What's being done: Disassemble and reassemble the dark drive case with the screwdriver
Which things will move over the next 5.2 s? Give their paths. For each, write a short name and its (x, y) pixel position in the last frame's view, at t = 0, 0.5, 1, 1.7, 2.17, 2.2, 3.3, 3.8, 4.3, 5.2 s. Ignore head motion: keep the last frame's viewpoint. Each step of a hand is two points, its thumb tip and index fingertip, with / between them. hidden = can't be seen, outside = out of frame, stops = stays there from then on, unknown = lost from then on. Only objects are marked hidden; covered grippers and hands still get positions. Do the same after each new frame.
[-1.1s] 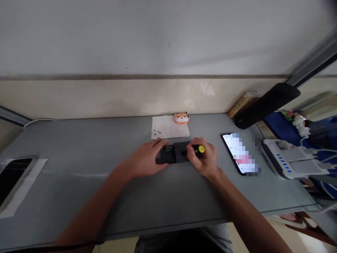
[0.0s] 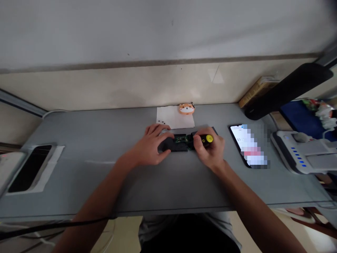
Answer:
black and yellow screwdriver: (203, 141) (207, 135) (202, 137) (209, 131) (223, 123) (222, 123) (224, 123) (227, 122) (208, 127) (217, 125)
dark case base tray: (176, 145) (176, 144) (175, 145) (175, 144) (168, 142) stops
green circuit board: (187, 141) (187, 141) (187, 141) (187, 141) (187, 141) (187, 141) (192, 143) (191, 165) (184, 158) (184, 158)
left hand: (167, 149)/(173, 140) (167, 149)/(171, 144) (171, 152)/(174, 148) (179, 147)/(179, 149) (182, 120)/(180, 122) (183, 120)/(181, 122) (194, 150)/(194, 133) (196, 171)/(199, 155) (167, 135)/(169, 134) (156, 127)/(157, 132)
right hand: (193, 134)/(195, 141) (201, 129)/(201, 135) (196, 130)/(197, 137) (213, 119)/(209, 128) (233, 113)/(225, 119) (233, 113)/(225, 119) (234, 114)/(228, 119) (236, 111)/(232, 118) (213, 113)/(209, 123) (222, 111)/(220, 121)

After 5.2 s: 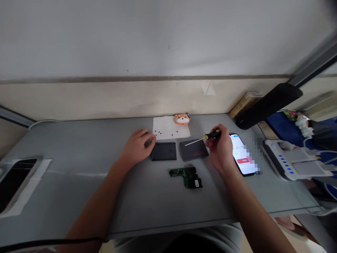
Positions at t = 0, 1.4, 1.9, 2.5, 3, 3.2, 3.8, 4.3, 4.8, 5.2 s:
black and yellow screwdriver: (212, 136) (195, 137) (192, 137) (193, 140) (195, 141) (196, 141) (197, 140) (195, 140) (240, 138) (211, 125)
left hand: (153, 138)/(154, 142) (169, 151)/(169, 153) (158, 142)/(153, 151) (156, 141)/(152, 150) (156, 141)/(151, 149) (156, 141)/(151, 150) (158, 140)/(153, 149) (156, 143)/(156, 147) (151, 137)/(153, 138) (146, 137)/(150, 133)
right hand: (216, 123)/(214, 132) (198, 128)/(197, 136) (196, 129)/(194, 135) (196, 131)/(195, 138) (198, 131)/(196, 138) (201, 130)/(198, 138) (202, 129)/(199, 137) (200, 129)/(198, 136) (254, 119)/(247, 131) (208, 112)/(212, 124)

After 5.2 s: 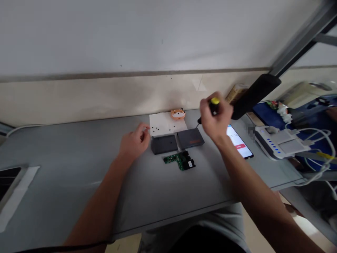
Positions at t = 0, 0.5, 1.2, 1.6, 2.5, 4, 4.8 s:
black and yellow screwdriver: (209, 111) (221, 111) hidden hidden hidden hidden hidden
green circuit board: (182, 160) (182, 160) (182, 161) (182, 153) (184, 132) (174, 144) (175, 144)
left hand: (145, 132)/(148, 129) (149, 136)/(153, 137) (139, 133)/(144, 135) (146, 138)/(148, 140) (146, 137)/(154, 132) (151, 144)/(151, 148) (153, 137)/(155, 139)
right hand: (205, 99)/(210, 110) (216, 102)/(214, 107) (190, 170)/(172, 156) (184, 161)/(178, 154) (182, 137)/(179, 131) (175, 149)/(172, 145) (179, 151)/(172, 140)

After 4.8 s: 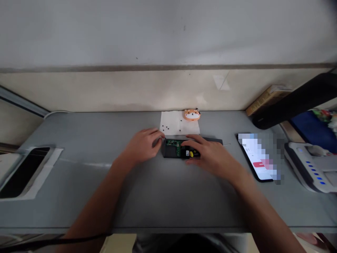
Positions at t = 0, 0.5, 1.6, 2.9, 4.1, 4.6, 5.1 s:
black and yellow screwdriver: hidden (211, 139) (198, 130) (206, 134) (209, 134) (211, 138) (223, 139)
left hand: (161, 138)/(164, 140) (184, 157)/(188, 142) (180, 156)/(185, 135) (169, 135)/(171, 138) (170, 130)/(171, 136) (170, 129)/(170, 133) (184, 155)/(184, 132)
right hand: (187, 158)/(181, 144) (206, 138)/(200, 134) (193, 130)/(192, 126) (208, 123)/(204, 132) (214, 121)/(208, 132) (213, 130)/(212, 136) (235, 126)/(223, 138)

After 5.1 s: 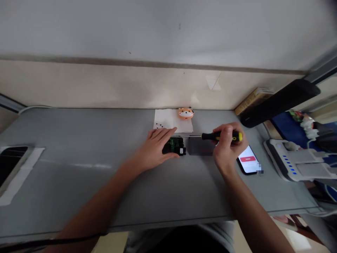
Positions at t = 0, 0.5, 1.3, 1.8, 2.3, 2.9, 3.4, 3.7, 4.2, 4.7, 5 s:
black and yellow screwdriver: (215, 136) (206, 139) (213, 138) (214, 137) (216, 137) (215, 137) (213, 139) (213, 139) (217, 134) (211, 135) (208, 135)
left hand: (178, 153)/(178, 131) (179, 155)/(181, 137) (178, 153)/(180, 139) (164, 141)/(165, 140) (158, 142)/(162, 142) (161, 141)/(163, 139) (176, 145)/(177, 144) (178, 144)/(179, 146) (178, 144)/(180, 145) (175, 154)/(179, 136) (173, 153)/(180, 136)
right hand: (226, 124)/(214, 136) (205, 127)/(204, 140) (222, 123)/(212, 137) (221, 122)/(213, 136) (224, 122)/(214, 136) (224, 122)/(214, 136) (220, 125)/(211, 138) (222, 123)/(212, 137) (225, 121)/(220, 128) (211, 126)/(211, 131) (206, 127)/(207, 131)

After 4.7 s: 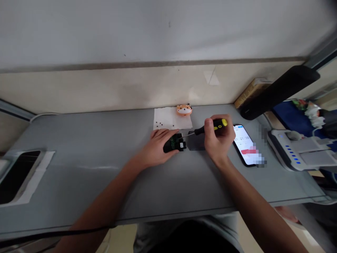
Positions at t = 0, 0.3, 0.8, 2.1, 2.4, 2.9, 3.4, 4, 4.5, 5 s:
black and yellow screwdriver: (207, 128) (205, 128) (201, 130) (198, 130) (201, 129) (200, 128) (196, 126) (193, 121) (193, 122) (205, 118)
right hand: (207, 119)/(208, 123) (202, 120)/(204, 125) (192, 124)/(197, 128) (191, 124)/(195, 129) (192, 124)/(197, 128) (193, 123)/(196, 128) (186, 120)/(194, 126) (185, 115)/(191, 122) (185, 115)/(189, 122) (202, 106)/(199, 111)

